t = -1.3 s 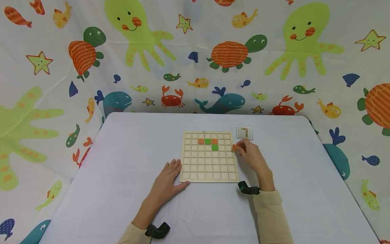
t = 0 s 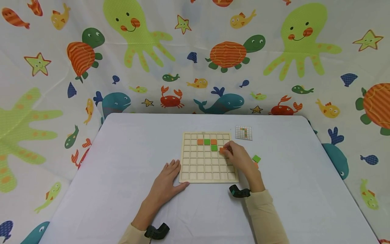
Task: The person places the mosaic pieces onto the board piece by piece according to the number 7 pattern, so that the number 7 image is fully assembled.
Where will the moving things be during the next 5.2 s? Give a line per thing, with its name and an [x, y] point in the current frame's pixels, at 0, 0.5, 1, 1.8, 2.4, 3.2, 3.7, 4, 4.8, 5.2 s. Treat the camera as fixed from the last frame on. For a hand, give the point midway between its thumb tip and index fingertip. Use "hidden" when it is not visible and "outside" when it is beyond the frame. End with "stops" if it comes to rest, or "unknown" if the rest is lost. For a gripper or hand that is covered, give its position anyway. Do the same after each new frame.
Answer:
orange square mosaic tile: [222, 150] [221, 152] [217, 153] [215, 154] stops
right hand: [221, 150] [218, 151] [215, 152] [213, 154] [211, 155] [210, 156] [214, 153] [216, 152] [218, 151] [221, 152]

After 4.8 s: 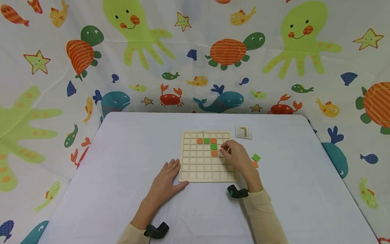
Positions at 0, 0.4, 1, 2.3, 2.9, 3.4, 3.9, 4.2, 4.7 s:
right hand: [218, 150] [220, 150] [225, 151] [241, 151] [248, 151] [252, 153] stops

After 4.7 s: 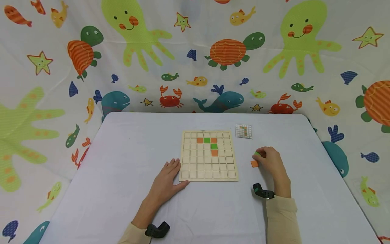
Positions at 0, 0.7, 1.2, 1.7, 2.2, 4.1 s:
green square mosaic tile: [256, 155] [256, 153] [255, 152] [254, 151] [252, 151] [241, 150]
right hand: [253, 155] [252, 154] [252, 153] [253, 150] [251, 150] [240, 150]

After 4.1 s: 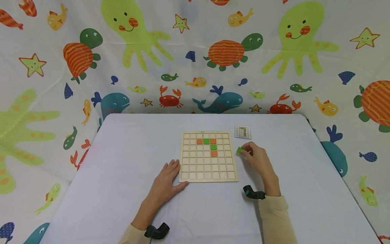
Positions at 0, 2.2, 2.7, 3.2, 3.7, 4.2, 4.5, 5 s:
green square mosaic tile: [240, 150] [224, 155] [220, 156] [217, 158] [216, 160] stops
right hand: [239, 150] [222, 154] [218, 156] [215, 158] [214, 160] stops

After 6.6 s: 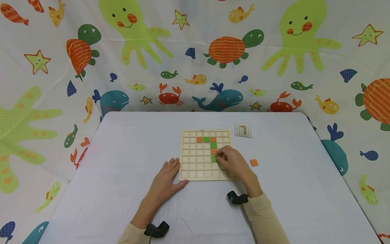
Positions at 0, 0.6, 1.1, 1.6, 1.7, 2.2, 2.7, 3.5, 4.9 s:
right hand: [213, 158] [217, 156] [220, 155] [223, 154] [224, 154] [231, 153] [236, 153] [244, 155] [250, 163]

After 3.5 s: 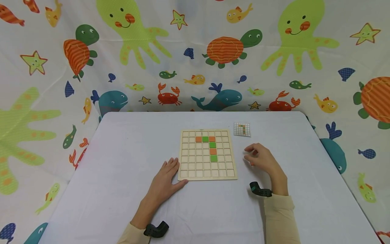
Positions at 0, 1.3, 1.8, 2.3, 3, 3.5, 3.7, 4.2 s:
orange square mosaic tile: [252, 164] [253, 162] [252, 162] [252, 162] [252, 160] [250, 158] [249, 158] [245, 156]
right hand: [243, 154] [249, 162] [249, 163] [249, 164] [248, 161] [246, 159] [246, 159] [242, 157]

